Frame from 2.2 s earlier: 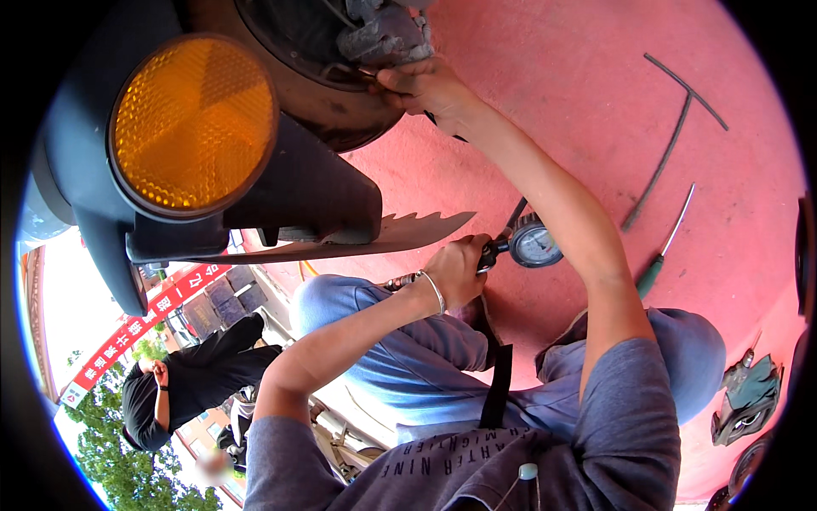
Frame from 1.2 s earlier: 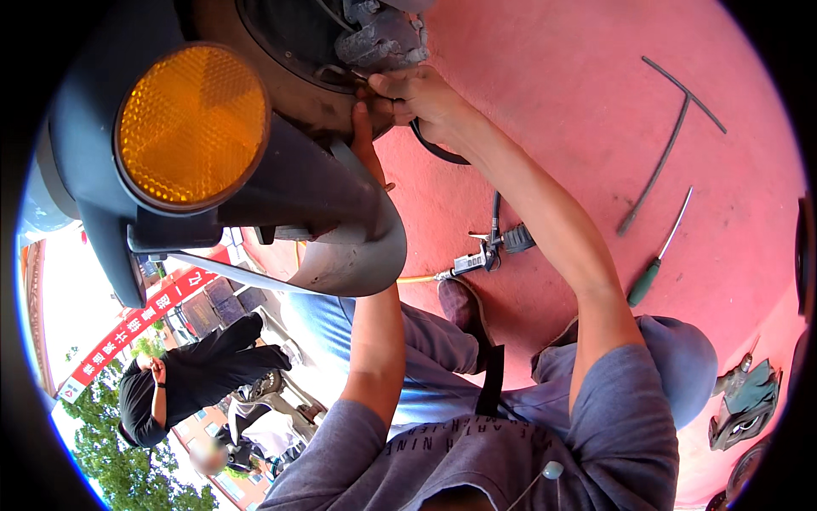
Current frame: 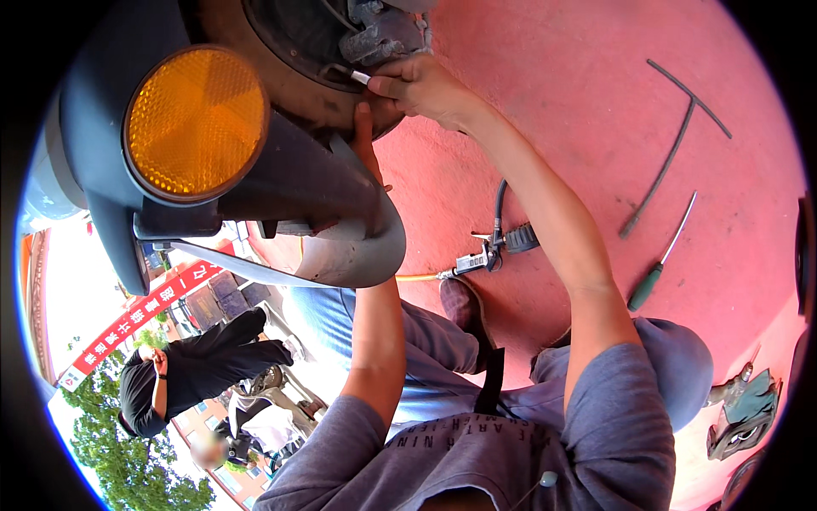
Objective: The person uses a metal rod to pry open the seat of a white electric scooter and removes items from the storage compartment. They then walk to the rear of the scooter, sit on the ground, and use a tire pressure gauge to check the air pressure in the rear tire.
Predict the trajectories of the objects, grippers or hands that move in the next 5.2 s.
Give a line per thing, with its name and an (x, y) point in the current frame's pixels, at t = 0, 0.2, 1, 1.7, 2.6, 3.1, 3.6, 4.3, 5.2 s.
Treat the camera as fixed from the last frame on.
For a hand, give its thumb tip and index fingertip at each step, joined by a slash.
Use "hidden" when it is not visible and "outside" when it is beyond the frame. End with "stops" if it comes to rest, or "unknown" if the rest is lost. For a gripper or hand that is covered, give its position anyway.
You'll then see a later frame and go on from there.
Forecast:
tire inflator with pressure gauge and hose: (517, 239) (515, 238) (507, 242) (514, 239) (518, 200) (525, 204) (518, 224) (507, 227) (511, 226)
left hand: (406, 128)/(346, 111) (406, 128)/(345, 110) (395, 131)/(334, 117) (476, 274)/(477, 232) (486, 236)/(486, 229) (495, 243)/(493, 231) (377, 169)/(335, 170) (394, 175)/(341, 161) (481, 253)/(478, 214)
right hand: (369, 81)/(366, 94) (368, 83)/(366, 89) (338, 62)/(364, 54) (332, 59)/(373, 48) (349, 77)/(359, 92) (362, 81)/(370, 99) (360, 75)/(371, 100) (352, 60)/(366, 65) (320, 50)/(369, 37)

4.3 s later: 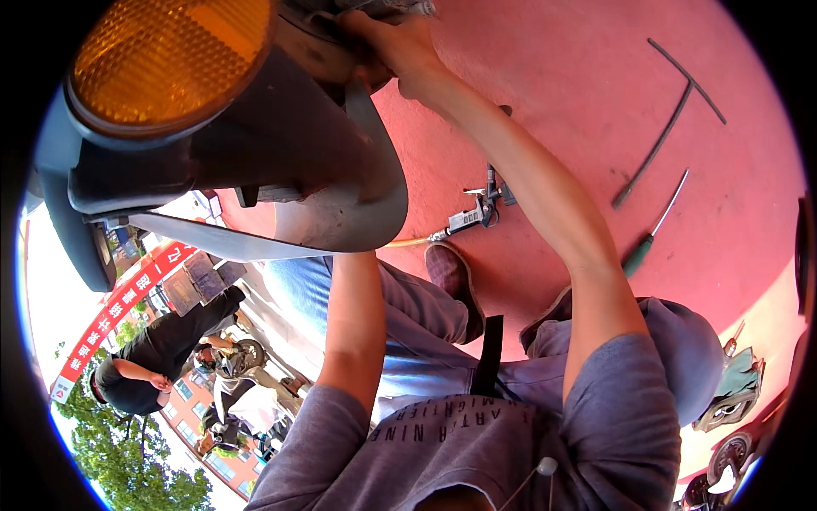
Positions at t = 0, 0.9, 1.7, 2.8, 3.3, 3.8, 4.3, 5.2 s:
tire inflator with pressure gauge and hose: (504, 194) (505, 193) (508, 173) stops
left hand: (378, 141)/(320, 130) (468, 221)/(465, 181) (475, 210)/(465, 199) (473, 210)/(466, 202) (473, 210)/(467, 202) (481, 217)/(476, 197) (475, 211)/(469, 198) (475, 209)/(469, 199)
right hand: (341, 17)/(352, 24) (306, 6)/outside (305, 10)/(344, 16) (306, 4)/(347, 15) (307, 4)/(349, 16) (306, 2)/(344, 17) (305, 2)/(330, 21) (305, 5)/(346, 19)

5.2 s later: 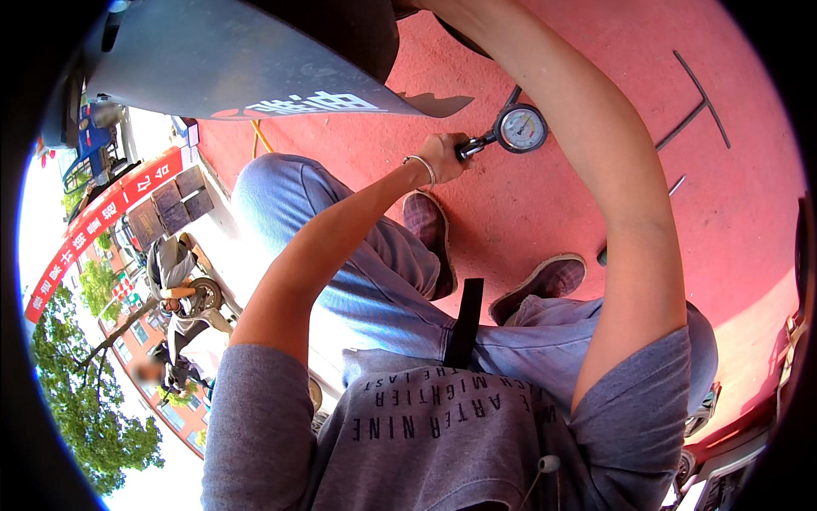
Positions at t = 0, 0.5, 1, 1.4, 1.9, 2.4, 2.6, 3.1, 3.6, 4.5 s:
tire inflator with pressure gauge and hose: (521, 128) (520, 131) (528, 139) (573, 186) (515, 360) outside outside hidden hidden hidden
left hand: (469, 163)/(465, 152) (471, 166)/(472, 148) (466, 168)/(472, 150) (495, 205)/(505, 182) (427, 333)/(451, 312) (167, 475)/(196, 478) unknown
right hand: outside outside outside (533, 7)/(517, 28) (692, 309)/(687, 323) outside outside unknown

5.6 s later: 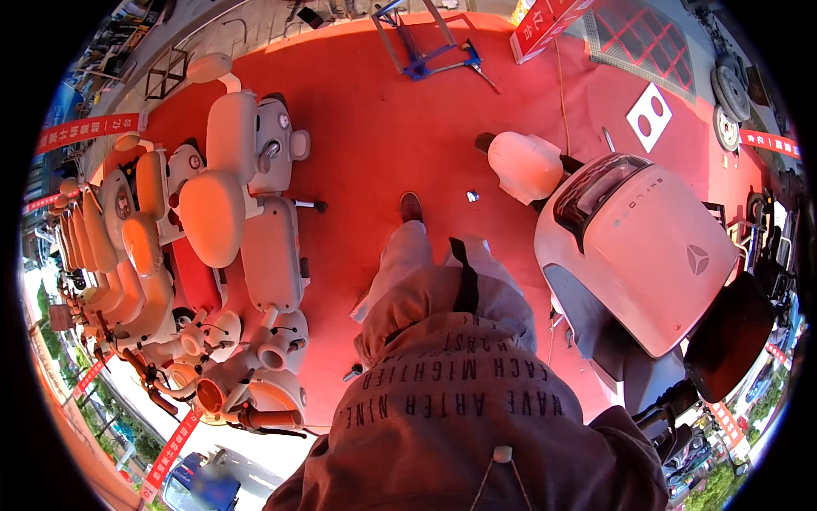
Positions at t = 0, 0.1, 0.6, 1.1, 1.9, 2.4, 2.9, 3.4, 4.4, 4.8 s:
tire inflator with pressure gauge and hose: hidden hidden (488, 238) (455, 229) (421, 143) (443, 164) (432, 158) (432, 133) (445, 128) (464, 203)
left hand: (348, 384)/(346, 381) (334, 363)/(332, 360) (280, 237)/(283, 235) (432, 62)/(431, 64) (499, 137)/(484, 143) (511, 126)/(504, 130) (540, 98)/(536, 101) (576, 94)/(570, 93) (479, 154)/(463, 149) (479, 177)/(474, 170)
right hand: (519, 322)/(520, 328) (512, 321)/(513, 328) (471, 271)/(470, 279) (420, 235)/(424, 237) (393, 152)/(404, 164) (399, 167)/(407, 182) (385, 154)/(397, 173) (387, 135)/(402, 154) (441, 206)/(441, 206) (449, 236)/(450, 235)

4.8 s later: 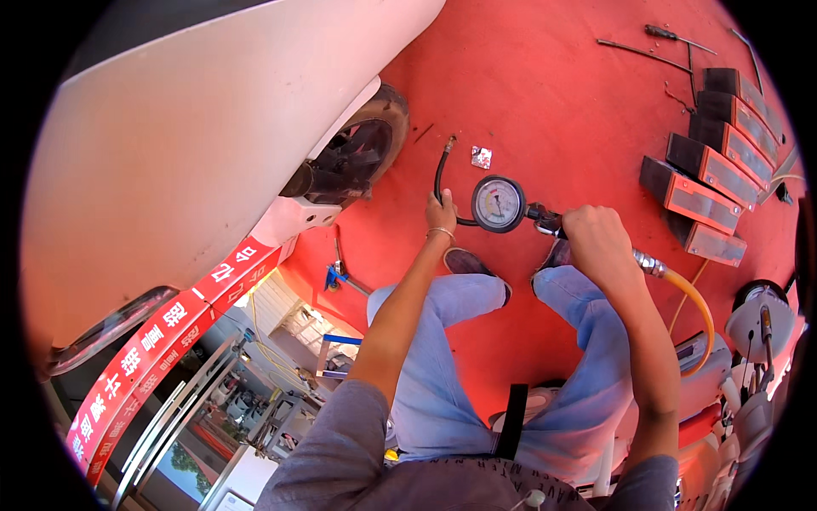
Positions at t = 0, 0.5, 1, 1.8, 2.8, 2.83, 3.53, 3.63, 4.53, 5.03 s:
tire inflator with pressure gauge and hose: (498, 204) (458, 245) (441, 199) (448, 195) (453, 188) (453, 189) (468, 184) (470, 189) (456, 168) (457, 171)
left hand: (445, 187)/(443, 197) (342, 132)/(353, 130) (334, 127)/(353, 118) (338, 129)/(352, 118) (337, 126)/(350, 117) (340, 125)/(350, 119) (440, 164)/(431, 168) (446, 167)/(435, 170) (379, 151)/(389, 133) (376, 146)/(391, 134)
right hand: (576, 234)/(573, 235) (521, 218)/(521, 220) (503, 175)/(501, 178) (511, 171)/(507, 173) (514, 166)/(509, 168) (514, 166)/(509, 168) (529, 167)/(524, 170) (532, 171)/(529, 173) (528, 154)/(526, 154) (526, 159)/(525, 158)

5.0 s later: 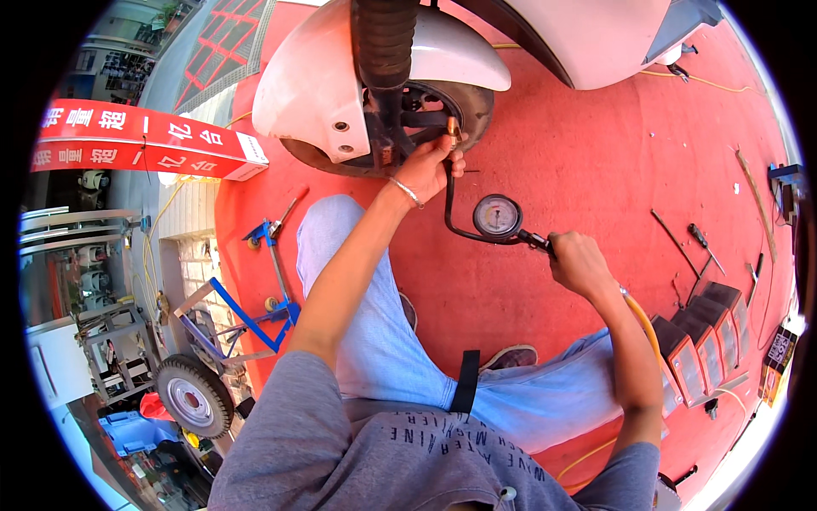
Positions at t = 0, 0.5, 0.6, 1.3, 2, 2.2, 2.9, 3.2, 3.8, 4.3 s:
tire inflator with pressure gauge and hose: (497, 217) (498, 213) (498, 214) (504, 223) (494, 253) (500, 235) (514, 220) (509, 239) (500, 241) (501, 240)
left hand: (448, 134)/(466, 138) (427, 123)/(439, 132) (427, 121)/(439, 131) (426, 117)/(433, 127) (429, 119)/(450, 132) (433, 117)/(448, 135) stops
right hand: (560, 253)/(560, 251) (557, 249)/(559, 248) (556, 249)/(558, 248) (554, 258)/(558, 256) (516, 282)/(516, 290) (517, 283)/(518, 283) (536, 286)/(532, 278) (533, 300)/(530, 290) (509, 296)/(518, 297) (513, 295)/(517, 297)

